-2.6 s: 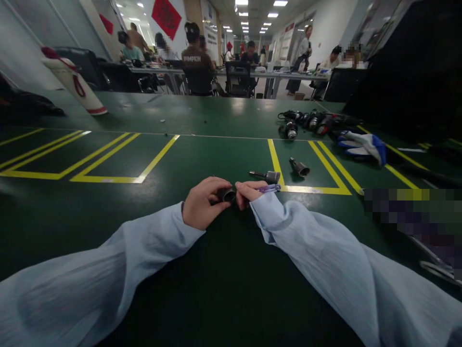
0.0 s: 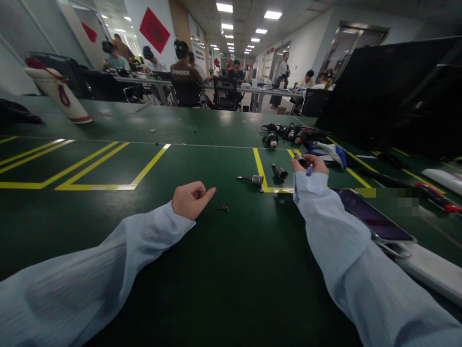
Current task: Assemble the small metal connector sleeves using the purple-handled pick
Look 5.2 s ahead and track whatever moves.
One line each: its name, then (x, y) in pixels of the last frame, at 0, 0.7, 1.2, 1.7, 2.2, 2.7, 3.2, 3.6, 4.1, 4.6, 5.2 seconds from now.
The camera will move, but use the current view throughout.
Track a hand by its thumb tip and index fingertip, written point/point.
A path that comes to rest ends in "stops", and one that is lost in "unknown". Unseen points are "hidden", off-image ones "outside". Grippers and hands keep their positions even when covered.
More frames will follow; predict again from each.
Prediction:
purple-handled pick: (309, 170) (305, 173) (259, 188) (240, 201) (238, 207) (252, 233) (282, 202) (282, 203) (235, 270) (261, 275) (264, 233)
metal connector sleeve: (302, 162) (290, 173) (284, 173) stops
metal connector sleeve: (253, 180) (253, 180) (252, 179) (229, 196) (206, 182) (210, 190) (218, 199) (219, 200) (221, 199) (223, 214) (217, 235)
left hand: (214, 190)/(202, 200) (211, 187)/(208, 189) (214, 192)/(216, 190) (219, 206)/(232, 189) (208, 189)/(211, 170) (212, 196)/(216, 181) (217, 207)/(225, 191) (218, 208)/(227, 192) (220, 207)/(228, 193) (221, 221)/(230, 205) (218, 243)/(220, 224)
right hand: (294, 160)/(302, 158) (294, 169)/(298, 166) (253, 186)/(252, 179) (218, 204)/(227, 194) (221, 204)/(225, 199) (241, 221)/(241, 229) (278, 191)/(275, 191) (281, 191)/(277, 192) (218, 250)/(219, 257) (234, 263)/(244, 265) (241, 229)/(240, 240)

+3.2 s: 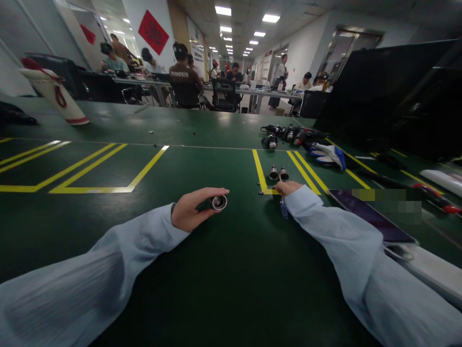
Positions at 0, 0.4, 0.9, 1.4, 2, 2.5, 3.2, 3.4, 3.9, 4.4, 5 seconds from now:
purple-handled pick: (283, 204) (284, 205) (237, 276) (264, 282) (266, 236) (264, 241) (261, 246) (267, 242) (288, 283) (248, 311) (259, 282)
metal connector sleeve: (219, 202) (220, 203) (222, 202) (223, 217) (218, 239) (222, 240) (220, 240) (218, 238) (227, 238) (223, 241) (221, 242)
left hand: (218, 210)/(226, 193) (219, 211)/(227, 195) (221, 210)/(228, 196) (222, 224)/(231, 209) (219, 248)/(220, 228) (221, 250)/(225, 230) (222, 251)/(223, 228) (223, 251)/(222, 227) (226, 252)/(230, 226) (224, 253)/(228, 228) (223, 255)/(227, 233)
right hand: (279, 193)/(275, 193) (282, 193)/(278, 194) (219, 255)/(220, 262) (236, 269)/(247, 271) (243, 233)/(242, 244) (239, 241)/(238, 253) (237, 244)/(235, 253) (242, 239)/(239, 251) (244, 276)/(234, 289) (253, 328)/outside (241, 264)/(238, 267)

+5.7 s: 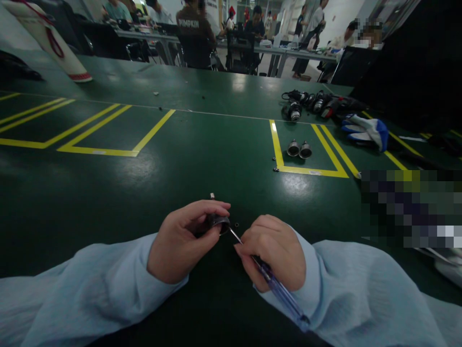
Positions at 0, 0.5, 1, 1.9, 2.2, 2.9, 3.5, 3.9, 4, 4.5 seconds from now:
purple-handled pick: (267, 274) (282, 268) (284, 225) (281, 243) (274, 256) (267, 275) (269, 220) (258, 227) (266, 228) (270, 230)
metal connector sleeve: (220, 222) (217, 220) (216, 215) (224, 211) (228, 213) (229, 215) (199, 183) (209, 189) (211, 189) (217, 191)
tiny dark ring: (237, 225) (237, 225) (237, 224) hidden hidden hidden (220, 215) (218, 215) (226, 221) (218, 219)
left hand: (220, 227)/(227, 217) (218, 224)/(224, 213) (219, 220)/(222, 210) (224, 223)/(223, 202) (224, 224)/(225, 207) (221, 224)/(226, 219) (201, 185)/(198, 180) (210, 196)/(210, 180) (212, 197)/(212, 179) (216, 200)/(216, 180)
right hand: (241, 253)/(247, 271) (255, 261)/(252, 265) (262, 202)/(260, 230) (257, 231)/(249, 241) (245, 246)/(242, 253) (236, 257)/(236, 263) (245, 212)/(242, 222) (235, 220)/(237, 229) (239, 219)/(245, 235) (245, 220)/(239, 234)

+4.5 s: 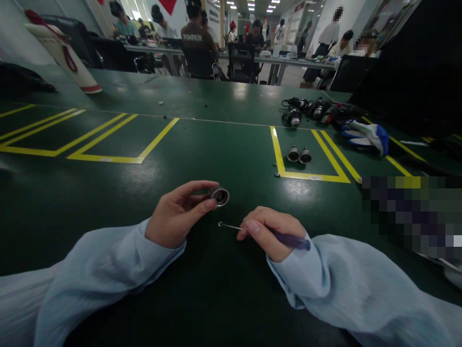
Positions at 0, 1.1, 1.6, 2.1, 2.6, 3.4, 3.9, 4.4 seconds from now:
purple-handled pick: (271, 235) (270, 255) (272, 269) (271, 263) (276, 277) (283, 295) (336, 283) (310, 160)
metal connector sleeve: (219, 197) (223, 212) (220, 206) (228, 182) (261, 151) (267, 148) stops
left hand: (219, 206)/(218, 186) (225, 212)/(228, 202) (224, 210)/(224, 196) (233, 187)/(231, 172) (261, 156)/(264, 146) (286, 172)/(292, 161) (296, 174)/(292, 167) (281, 223)/(289, 212)
right hand: (246, 225)/(240, 239) (242, 240)/(240, 244) (241, 255)/(240, 259) (233, 277)/(247, 265) (246, 259)/(269, 277) (249, 315)/(265, 293) (295, 251)/(289, 252) (308, 161)/(304, 156)

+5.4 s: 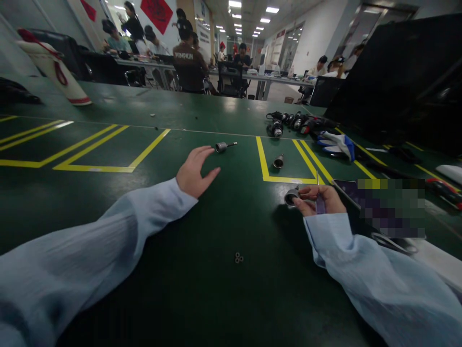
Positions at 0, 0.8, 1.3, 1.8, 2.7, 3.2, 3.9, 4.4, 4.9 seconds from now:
purple-handled pick: (320, 200) (250, 247) (213, 298) (229, 251) (251, 190) (250, 187) (234, 179) stops
metal connector sleeve: (294, 199) (230, 239) (209, 297) (209, 294) (208, 286) stops
metal connector sleeve: (223, 147) (219, 150) (223, 193) (228, 198) (219, 174) (218, 177) (215, 175) stops
left hand: (219, 171)/(216, 152) (220, 153)/(224, 147) (224, 197)/(226, 189) (229, 204)/(233, 191) (226, 176)/(221, 172) (229, 179)/(222, 181) stops
right hand: (294, 197)/(310, 196) (241, 246)/(242, 255) outside/(227, 346) unknown

